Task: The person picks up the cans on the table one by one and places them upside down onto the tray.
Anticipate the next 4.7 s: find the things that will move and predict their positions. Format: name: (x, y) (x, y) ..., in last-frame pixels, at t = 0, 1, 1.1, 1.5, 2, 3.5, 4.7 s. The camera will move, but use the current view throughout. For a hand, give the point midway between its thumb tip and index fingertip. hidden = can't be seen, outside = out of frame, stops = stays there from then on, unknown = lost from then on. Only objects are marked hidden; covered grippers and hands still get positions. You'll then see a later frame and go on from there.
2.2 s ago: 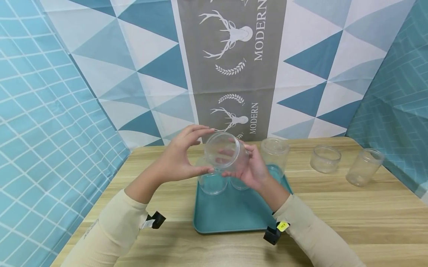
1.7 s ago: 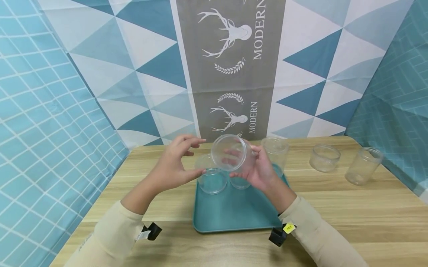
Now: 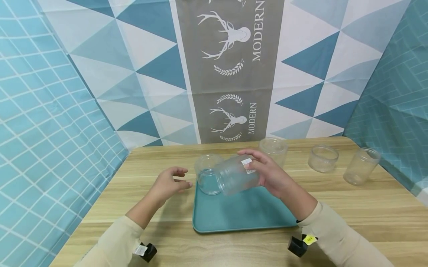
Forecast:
wide clear plastic can with white label: (237, 175) (226, 183) (224, 185) (219, 191) (216, 199) (211, 204) (213, 202)
left hand: (185, 179) (188, 192) stops
right hand: (238, 160) (223, 171) (220, 174) (212, 183) (204, 194) (193, 204) (214, 192)

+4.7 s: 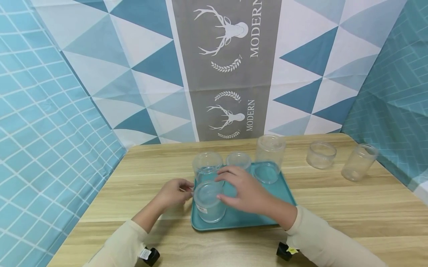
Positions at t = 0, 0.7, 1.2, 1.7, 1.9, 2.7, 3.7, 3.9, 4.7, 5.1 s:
left hand: (189, 192) (184, 181) (205, 183) (227, 194) (233, 196) (258, 211) (280, 203) (283, 201) (296, 198) (300, 194)
right hand: (212, 191) (242, 184) (261, 181) (275, 177) (282, 175) (304, 166) (332, 161) (336, 160) (354, 153) (357, 152)

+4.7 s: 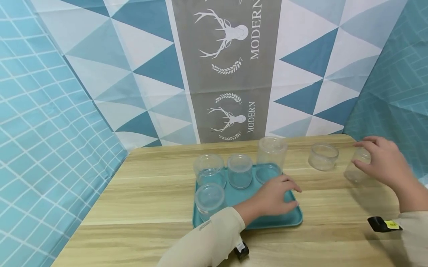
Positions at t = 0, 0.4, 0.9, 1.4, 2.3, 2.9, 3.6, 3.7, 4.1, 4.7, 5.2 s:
tall narrow clear plastic can: (362, 165) (362, 165) (360, 164) (359, 164) (353, 168) (342, 173) (336, 171) (335, 171) (328, 172) (318, 176) (315, 176)
left hand: (298, 199) (302, 196) (305, 189) (310, 189) (311, 187) (310, 185) (304, 181) (304, 179) (301, 177) (300, 175) (297, 176)
right hand: (356, 154) (359, 153) (360, 154) (360, 155) (353, 158) (341, 161) (336, 163) (336, 163) (333, 164) (327, 168) (328, 168)

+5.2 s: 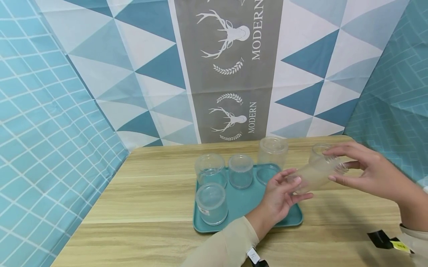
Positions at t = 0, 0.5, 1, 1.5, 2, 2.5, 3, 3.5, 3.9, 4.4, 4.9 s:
tall narrow clear plastic can: (316, 175) (308, 175) (302, 182) (292, 185) (288, 188) (281, 193) (274, 197) (264, 197) (252, 195) (245, 195) (244, 195)
left hand: (298, 176) (288, 176) (282, 182) (275, 185) (273, 186) (271, 189) (271, 194) (264, 193) (256, 191) (252, 193) (249, 191)
right hand: (328, 168) (338, 151) (325, 156) (313, 167) (307, 172) (298, 182) (292, 189) (290, 191) (289, 194) (290, 197) (291, 197)

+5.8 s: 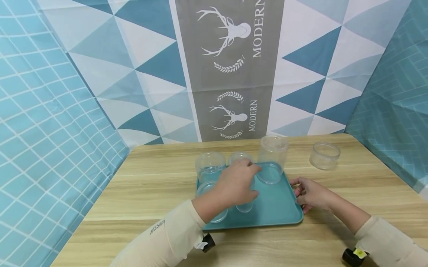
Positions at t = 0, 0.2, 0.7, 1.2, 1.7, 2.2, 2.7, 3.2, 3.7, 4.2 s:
left hand: (256, 182) (262, 184) (284, 196) (296, 201) (303, 202) (308, 200) (312, 195) (316, 189) (318, 184) (316, 178)
right hand: (292, 195) (292, 195) (295, 190) (305, 175) (319, 167) (328, 162) (330, 157) (328, 155) (324, 151) (317, 149)

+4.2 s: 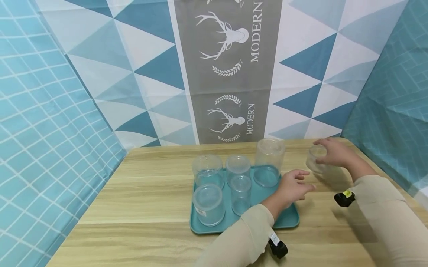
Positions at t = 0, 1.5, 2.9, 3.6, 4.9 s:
short wide clear plastic can: (320, 159) (320, 162) (321, 166) (318, 170) (313, 178)
left hand: (312, 181) (300, 168) (297, 167) (298, 168) (303, 170)
right hand: (314, 152) (314, 154) (314, 159) (312, 164) (315, 172)

